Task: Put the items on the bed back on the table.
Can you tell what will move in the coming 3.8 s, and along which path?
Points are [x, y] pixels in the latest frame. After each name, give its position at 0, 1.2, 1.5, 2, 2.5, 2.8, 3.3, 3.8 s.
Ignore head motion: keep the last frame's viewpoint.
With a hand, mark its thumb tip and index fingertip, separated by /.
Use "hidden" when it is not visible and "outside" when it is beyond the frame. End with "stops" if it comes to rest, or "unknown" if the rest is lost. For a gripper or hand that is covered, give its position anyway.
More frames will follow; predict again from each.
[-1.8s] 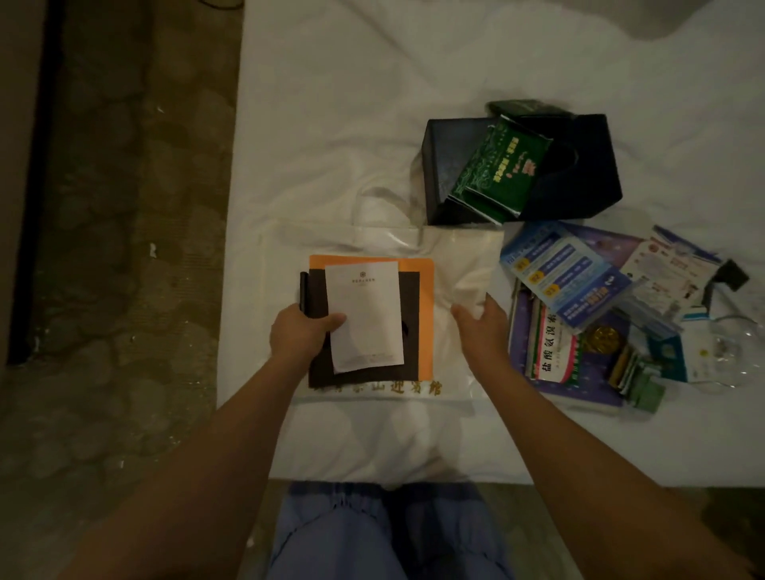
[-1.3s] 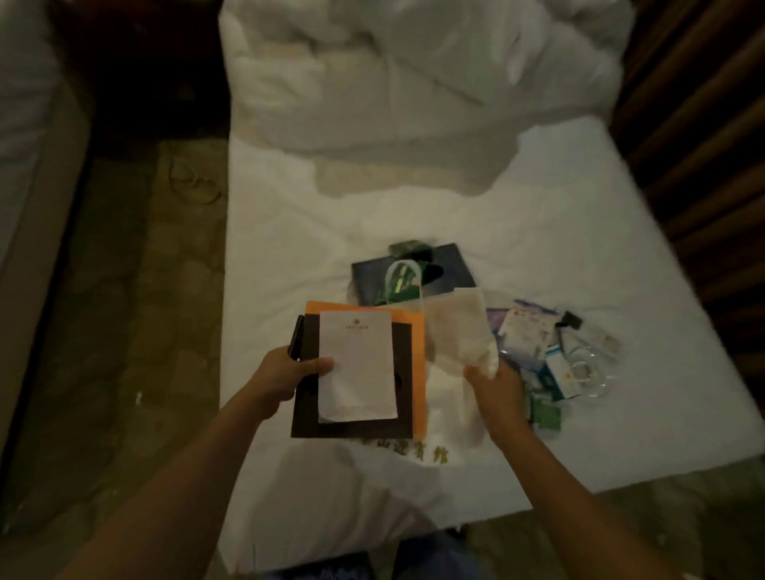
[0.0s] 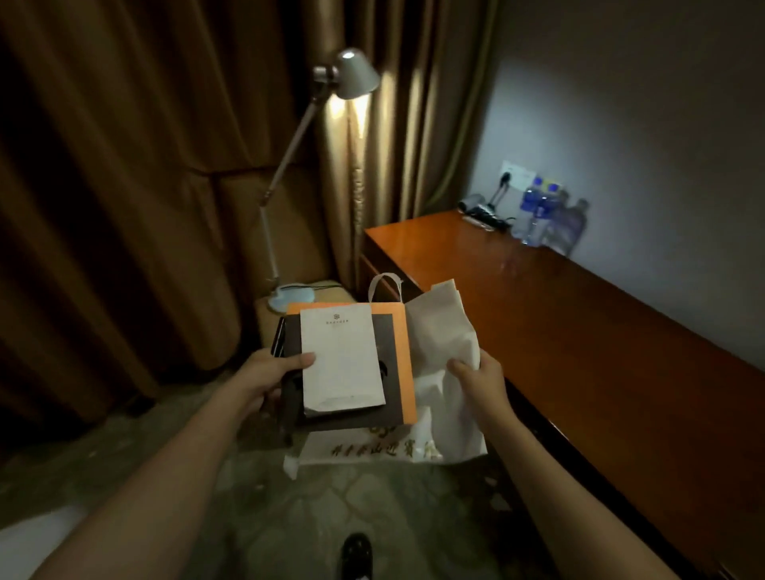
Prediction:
white paper bag: [406, 383] [472, 229] [458, 228] [439, 213] [434, 246] [435, 237] stops
notepad and orange folder stack with pens: [347, 365] [435, 221] [420, 220] [393, 198] [401, 214] [408, 225] [413, 229] [417, 230]
left hand: [315, 356]/[311, 351] [424, 210]/[417, 215] [410, 210]/[404, 215] [385, 189]/[381, 194] [394, 205]/[389, 211] [402, 216]/[397, 220] [409, 221]/[406, 224] [414, 223]/[411, 225]
right hand: [448, 354]/[448, 345] [494, 223]/[495, 222] [480, 224]/[482, 223] [459, 213]/[463, 212] [455, 251]/[460, 255] [466, 243]/[467, 244] [469, 250]/[467, 255] [469, 246]/[475, 251]

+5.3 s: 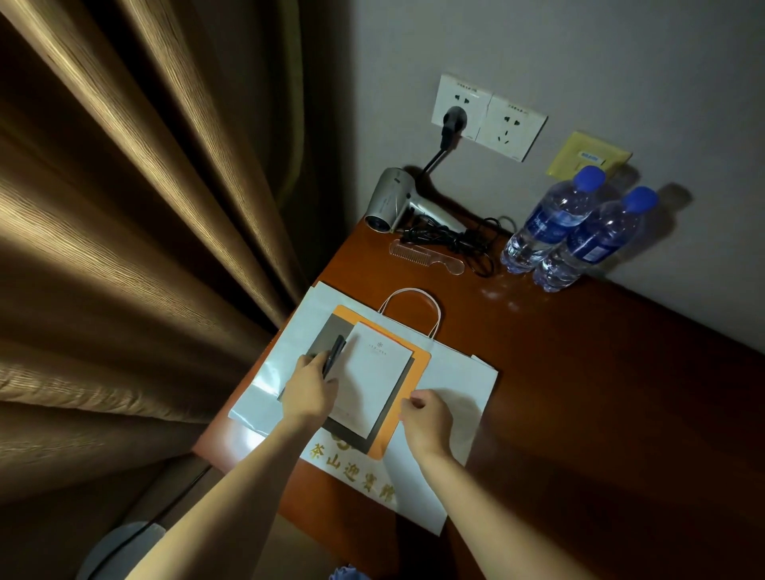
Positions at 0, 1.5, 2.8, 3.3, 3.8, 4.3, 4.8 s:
notepad and orange folder stack with pens: [359, 380] [363, 384] [370, 485] hidden hidden hidden hidden
left hand: [331, 372]/[326, 345] [342, 367]/[333, 343] outside outside unknown
right hand: [406, 399]/[406, 395] [411, 401]/[410, 402] outside outside unknown

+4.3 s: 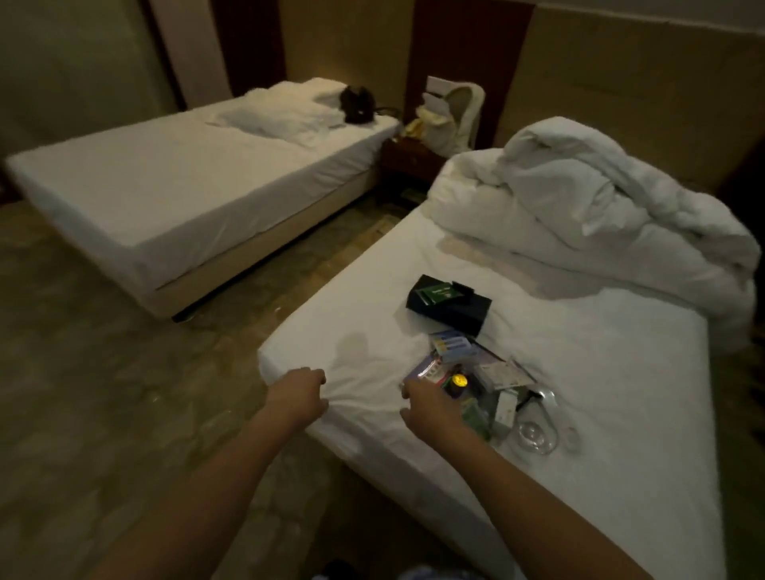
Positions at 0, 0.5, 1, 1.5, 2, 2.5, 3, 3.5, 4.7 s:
black tissue box: [448, 305] [448, 305] [448, 305] [448, 305] [449, 302] [452, 304] [453, 311] [482, 310] outside
bunch of green packets: [439, 292] [439, 292] [439, 292] [446, 299] [457, 301] [442, 305] [436, 311] [455, 279] hidden
left hand: [327, 393]/[322, 373] [417, 331]/[408, 313] [438, 278]/[414, 265] [469, 258]/[445, 265] [464, 283]/[456, 282] [444, 290]/[435, 287] [441, 299]/[433, 300] [459, 269]/[450, 273] unknown
right hand: [406, 405]/[408, 394] [476, 359]/[478, 357] [480, 321]/[483, 324] [476, 298]/[492, 298] [466, 300]/[493, 309] [466, 301]/[492, 311] [470, 308]/[487, 323] [499, 309]/[520, 330] unknown

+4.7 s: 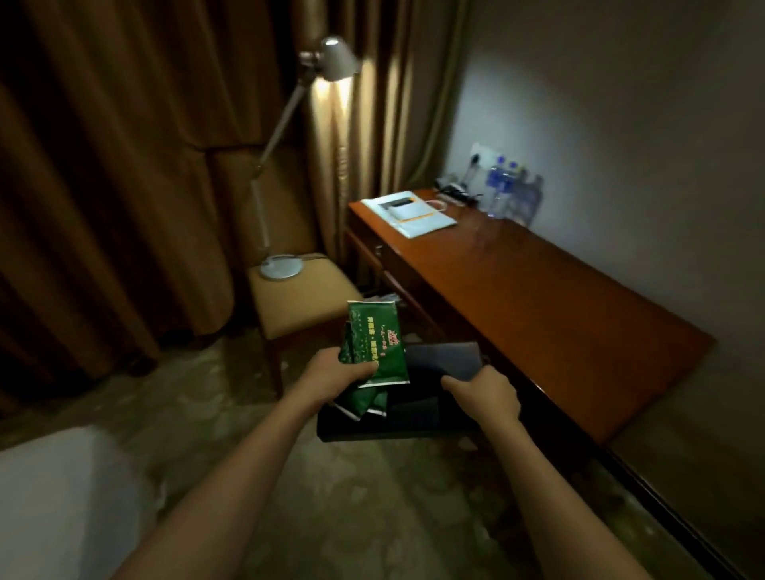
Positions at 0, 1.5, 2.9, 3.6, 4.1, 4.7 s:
black tissue box: [404, 391] [618, 340] [663, 323] stops
bunch of green packets: [373, 353] [625, 292] [668, 295] [623, 336] [628, 319] [630, 315]
left hand: [375, 367]/[369, 362] [618, 299]/[613, 293] [663, 297]/[655, 298] [613, 327]/[621, 327] [606, 317]/[615, 304] [608, 312]/[618, 294]
right hand: [439, 376]/[464, 385] [657, 333]/[669, 355] [699, 314]/[705, 331] [627, 351]/[645, 346] [632, 329]/[651, 329] [639, 330]/[656, 325]

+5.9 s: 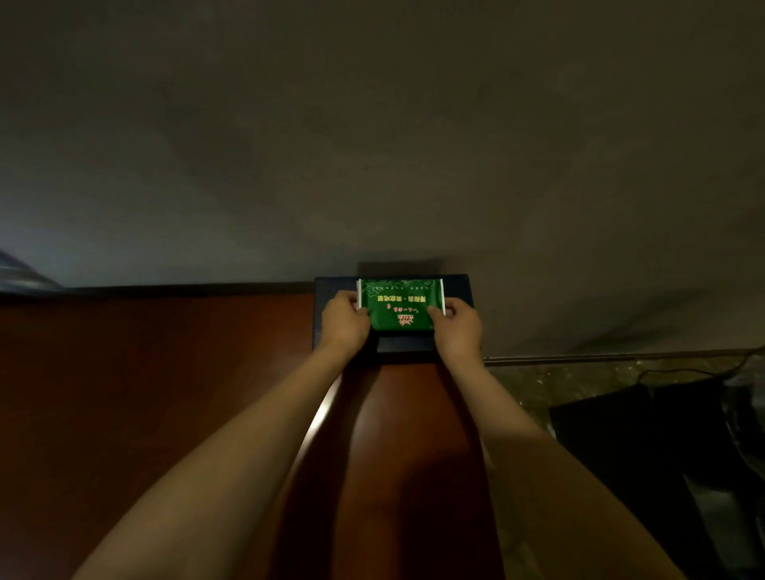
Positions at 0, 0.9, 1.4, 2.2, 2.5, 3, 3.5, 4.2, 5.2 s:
left hand: [357, 306]/[354, 294] [371, 478]/[358, 475] outside unknown
right hand: [433, 306]/[432, 303] [518, 495]/[512, 470] outside unknown

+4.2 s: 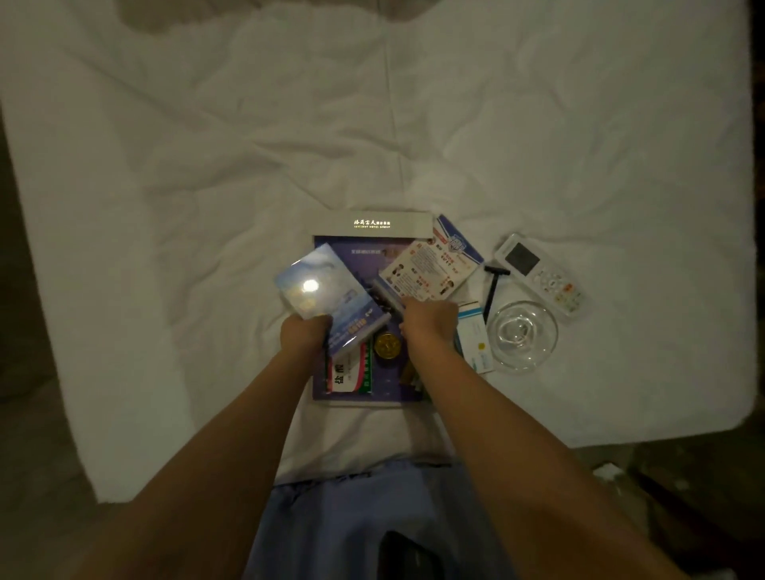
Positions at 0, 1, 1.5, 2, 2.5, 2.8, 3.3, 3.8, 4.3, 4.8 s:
blue acrylic sign stand: [331, 299] [262, 307] [326, 278] outside outside outside outside outside outside outside
white acrylic sign stand: [429, 269] [426, 263] [585, 369] outside outside outside outside outside outside outside
left hand: [329, 326]/[326, 323] [254, 356]/[253, 334] [251, 416]/[267, 401] outside outside outside outside outside outside outside
right hand: [402, 297]/[425, 303] [405, 303]/[409, 295] [577, 535]/[583, 557] outside outside outside outside outside outside outside

